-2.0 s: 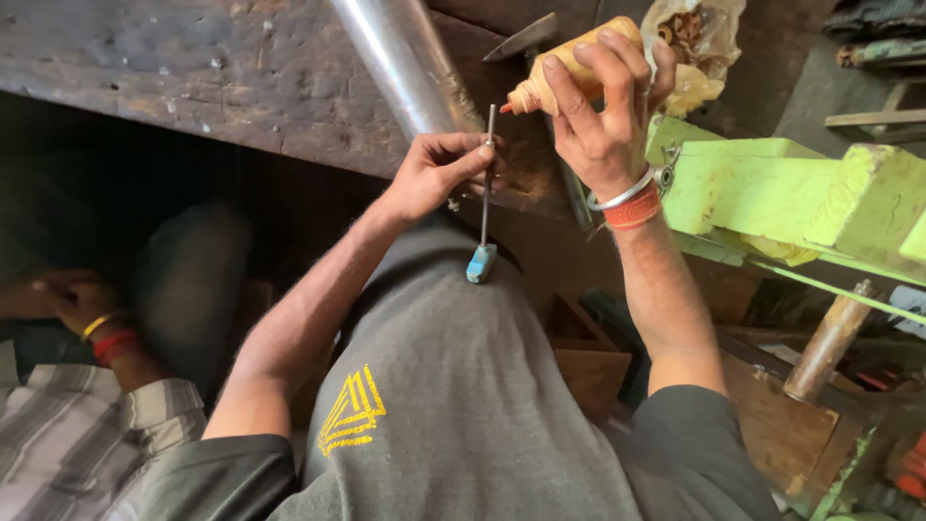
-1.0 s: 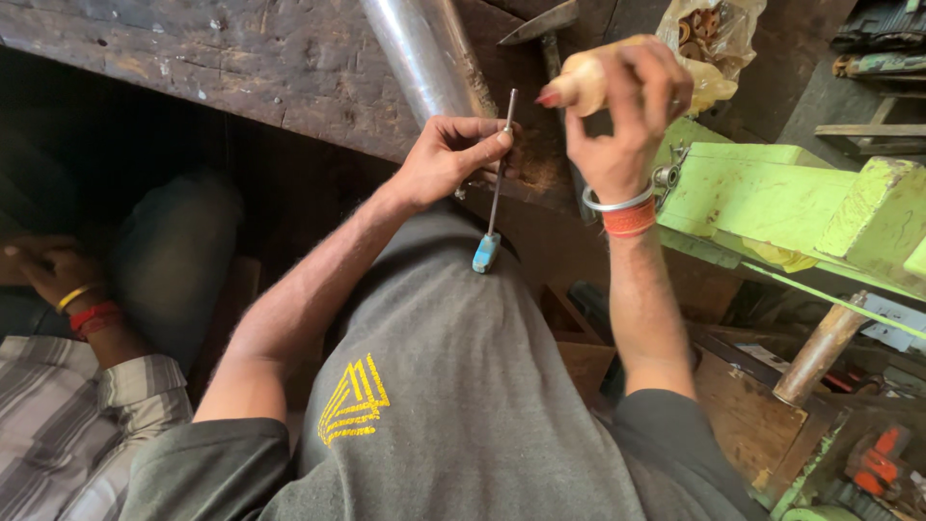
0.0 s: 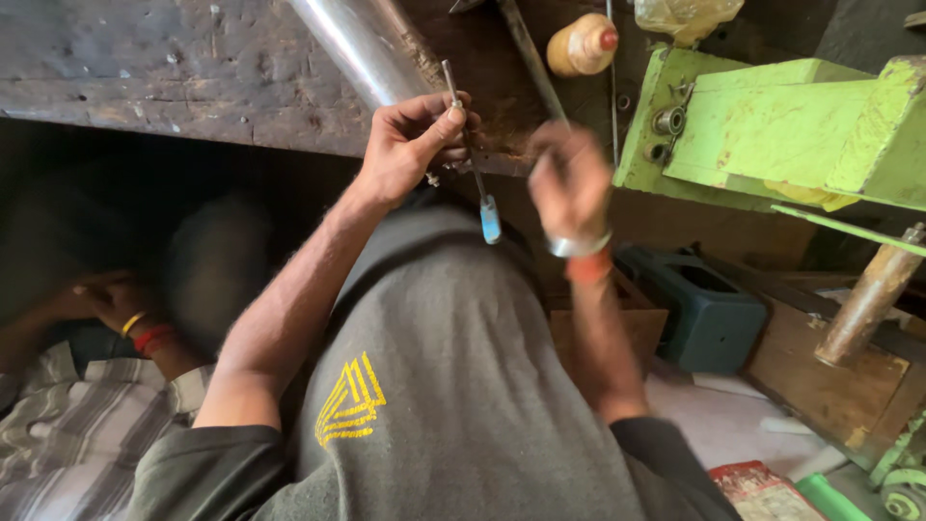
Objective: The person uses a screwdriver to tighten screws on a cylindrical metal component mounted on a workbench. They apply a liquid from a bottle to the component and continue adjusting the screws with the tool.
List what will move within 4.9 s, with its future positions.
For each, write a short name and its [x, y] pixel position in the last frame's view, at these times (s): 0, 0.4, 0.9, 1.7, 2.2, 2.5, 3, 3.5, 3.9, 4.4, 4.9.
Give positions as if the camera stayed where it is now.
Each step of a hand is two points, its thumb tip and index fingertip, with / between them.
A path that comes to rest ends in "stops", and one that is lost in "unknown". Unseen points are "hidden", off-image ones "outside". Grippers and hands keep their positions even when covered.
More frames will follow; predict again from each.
blue T-handle screwdriver tool: [475, 165] [489, 162] [519, 228] [491, 228] [489, 223] [478, 223] [469, 216] stops
steel cylindrical motor housing: [368, 41] [368, 41] [423, 106] [426, 120] [425, 121] [424, 123] [428, 122] [421, 129] stops
left hand: [454, 114]/[467, 99] [468, 122]/[474, 111] [446, 152]/[453, 125] [445, 187]/[461, 130] [446, 183]/[462, 130] [444, 181]/[458, 133] [432, 196]/[435, 151] [458, 202]/[469, 192] [466, 194]/[470, 200] [453, 190]/[466, 192] [449, 185]/[461, 187]
right hand: [541, 158]/[555, 124] [490, 187]/[492, 167] [523, 240]/[525, 233] [501, 246]/[506, 234] [502, 242]/[507, 232] [491, 247]/[496, 236] [477, 231]/[479, 217] [518, 239]/[515, 218] [517, 240]/[504, 227] [520, 248]/[500, 229] [503, 268]/[529, 230]

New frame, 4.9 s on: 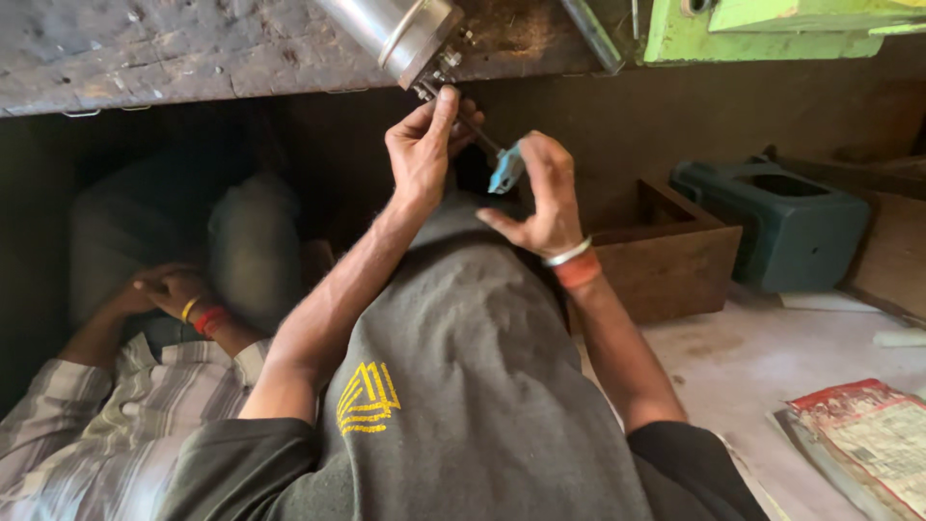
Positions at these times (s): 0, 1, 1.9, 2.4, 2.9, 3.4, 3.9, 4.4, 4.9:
blue T-handle screwdriver tool: [476, 135] [496, 108] [477, 127] [440, 143] [477, 121] [457, 142] [495, 119] [502, 117] [446, 135]
steel cylindrical motor housing: [388, 22] hidden outside outside outside outside outside outside outside
right hand: [518, 177]/[545, 129] [478, 152]/[536, 103] [504, 111]/[510, 132] [482, 135]/[471, 169] [461, 172]/[511, 128] [467, 161]/[470, 139] [477, 140]/[549, 108] [490, 133]/[498, 116] [460, 149]/[445, 134]

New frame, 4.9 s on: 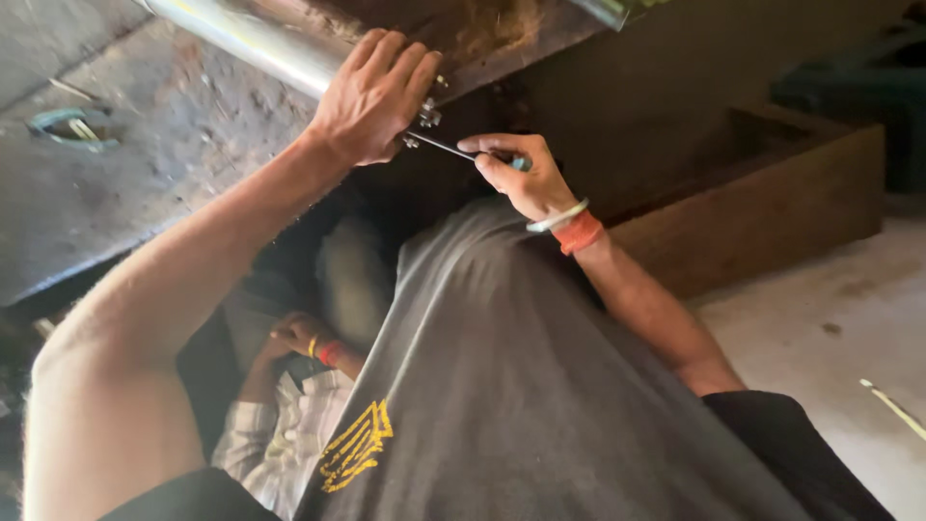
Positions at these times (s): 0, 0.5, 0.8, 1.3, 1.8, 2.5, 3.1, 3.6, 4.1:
blue T-handle screwdriver tool: [466, 155] [486, 142] [493, 130] [498, 118] [492, 117] [497, 123] [505, 107] stops
steel cylindrical motor housing: [275, 46] [281, 24] [284, 2] outside [281, 10] outside outside outside outside
left hand: [403, 118]/[433, 53] [405, 120]/[435, 51] [409, 127]/[438, 45] [411, 124]/[451, 38] [405, 96]/[446, 30] [422, 85]/[448, 37] [424, 103]/[458, 24] [423, 109]/[460, 17] [423, 107]/[461, 14]
right hand: [482, 164]/[466, 154] [498, 150]/[491, 136] [505, 143]/[495, 125] [514, 138]/[498, 115] [501, 124]/[497, 112] [507, 128]/[493, 122] [514, 122]/[505, 105] stops

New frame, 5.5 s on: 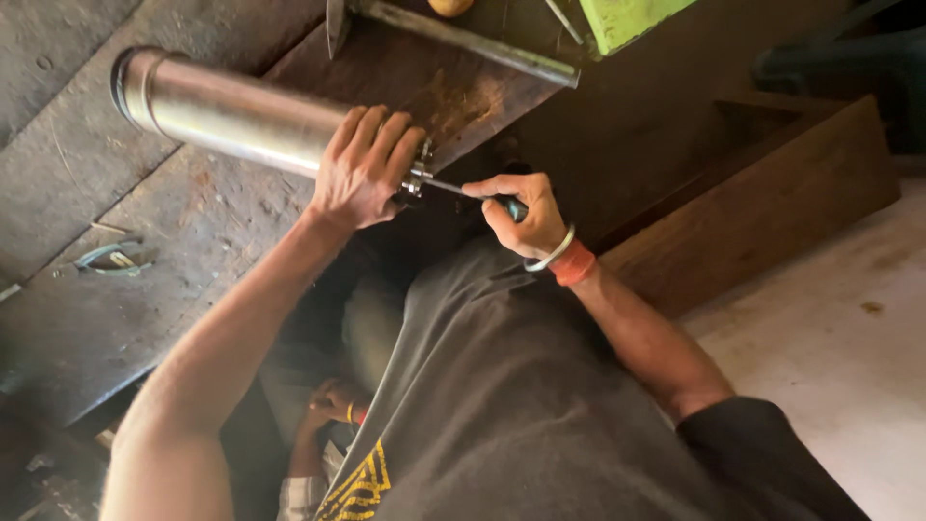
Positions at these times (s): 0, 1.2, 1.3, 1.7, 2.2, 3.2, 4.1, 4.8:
blue T-handle screwdriver tool: [469, 192] [468, 182] [471, 178] [472, 197] [478, 177] [479, 166] [475, 166] [486, 184]
left hand: [404, 179]/[416, 126] [404, 182]/[419, 107] [397, 182]/[418, 107] [399, 184]/[412, 128] [418, 182]/[413, 122] [416, 181]/[414, 96] [412, 172]/[407, 108] [437, 181]/[414, 113]
right hand: [487, 201]/[467, 188] [485, 191]/[472, 180] [485, 189]/[475, 182] [480, 207]/[473, 201] [485, 180]/[477, 182] [490, 176]/[479, 169] [479, 167]/[481, 181] [491, 191]/[492, 185]

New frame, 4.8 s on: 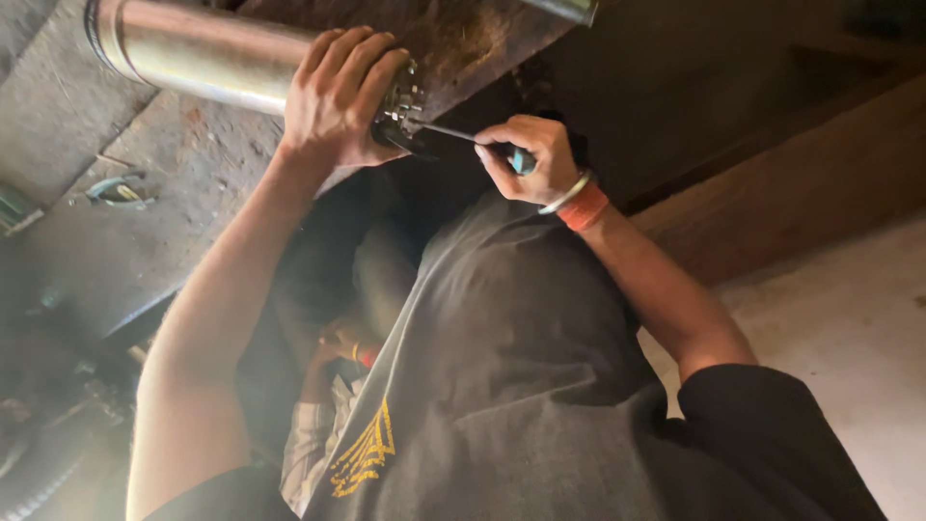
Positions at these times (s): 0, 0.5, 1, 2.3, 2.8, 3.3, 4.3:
steel cylindrical motor housing: [242, 64] [243, 69] [242, 74] [243, 48] [269, 63] [267, 70] [262, 85]
left hand: [422, 132]/[392, 53] [408, 128]/[393, 64] [395, 124]/[393, 61] [406, 140]/[413, 35] [425, 122]/[412, 33] unknown
right hand: [479, 147]/[480, 140] [472, 156]/[470, 152] [470, 150]/[458, 138] [497, 185]/[472, 115] [495, 168]/[498, 122] [510, 163]/[503, 128] [523, 146]/[507, 120]

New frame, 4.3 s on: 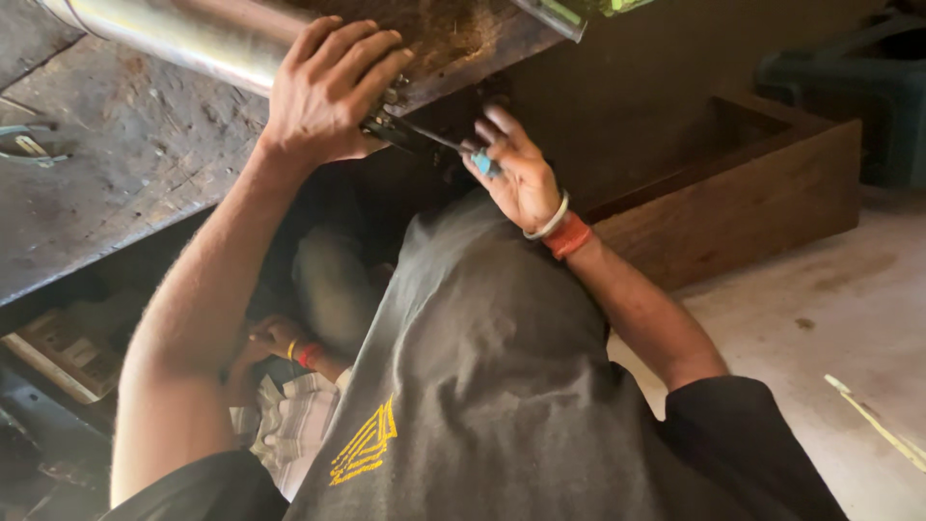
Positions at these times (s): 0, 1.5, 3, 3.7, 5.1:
blue T-handle screwdriver tool: [449, 143] [384, 139] [380, 134] [386, 143] [398, 182]
steel cylindrical motor housing: [231, 41] [258, 92] [254, 88] [254, 88] [219, 58]
left hand: [396, 121]/[398, 54] [294, 139]/[262, 92] [392, 126]/[407, 130] [377, 133]/[391, 121] [392, 182]/[394, 168]
right hand: [503, 146]/[489, 119] [418, 179]/[394, 165] [443, 164]/[413, 140] [424, 168]/[417, 140] [340, 96]/[343, 88]

